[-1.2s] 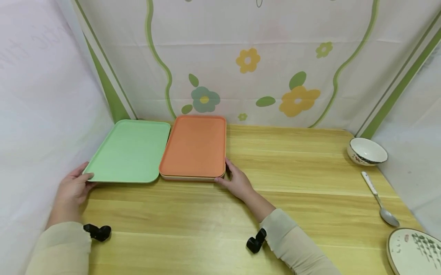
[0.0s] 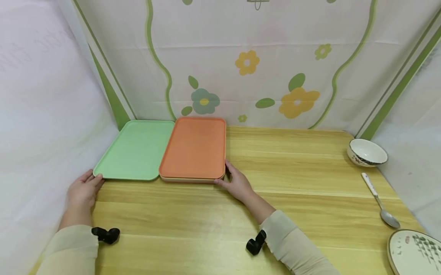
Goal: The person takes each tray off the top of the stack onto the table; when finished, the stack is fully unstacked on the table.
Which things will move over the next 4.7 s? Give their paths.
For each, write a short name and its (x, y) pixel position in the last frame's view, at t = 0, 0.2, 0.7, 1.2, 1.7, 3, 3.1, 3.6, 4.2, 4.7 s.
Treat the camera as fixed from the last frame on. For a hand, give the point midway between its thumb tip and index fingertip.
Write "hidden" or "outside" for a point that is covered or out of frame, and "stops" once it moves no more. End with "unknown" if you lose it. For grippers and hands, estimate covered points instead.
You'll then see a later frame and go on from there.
orange tray: (195, 147) (195, 147) (195, 147) (195, 147) (195, 147) (194, 143) (194, 143) (195, 144) (210, 138) (233, 138)
left hand: (94, 173) (95, 173) (96, 170) (125, 162) (156, 166) (161, 169) stops
right hand: (219, 170) (219, 170) (219, 170) (219, 170) (219, 170) (217, 159) (217, 158) (220, 158) (238, 155) (264, 157)

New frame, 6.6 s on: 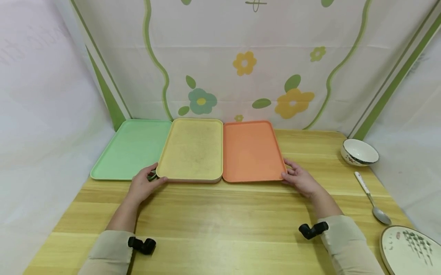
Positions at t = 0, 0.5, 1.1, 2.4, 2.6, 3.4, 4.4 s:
yellow tray: (192, 148) (192, 148) (192, 148) (192, 148) (192, 148) (193, 146) (231, 133)
right hand: (284, 167) (282, 168) (262, 156) (220, 159) (219, 160) (219, 156) (262, 148)

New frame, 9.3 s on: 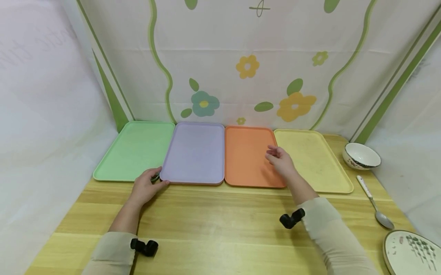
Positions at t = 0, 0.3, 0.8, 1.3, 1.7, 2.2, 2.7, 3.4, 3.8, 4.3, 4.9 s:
purple tray: (195, 152) (195, 152) (195, 152) (195, 152) (195, 151) (195, 150) (196, 149) (223, 149) (236, 152) (244, 162) (248, 184)
right hand: (268, 150) (251, 153) (229, 160) (223, 164) (222, 164) (222, 159) (224, 156) (254, 152) (273, 149) (280, 154) (283, 165)

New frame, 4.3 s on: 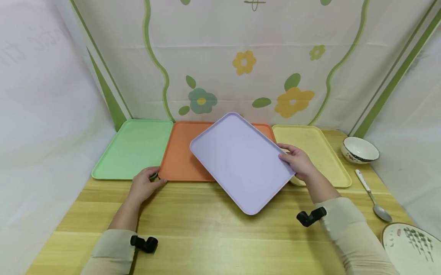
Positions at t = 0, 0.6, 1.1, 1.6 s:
purple tray: (242, 159) (246, 181) (245, 202) (245, 211)
right hand: (278, 150) (281, 160) (274, 171) (270, 178)

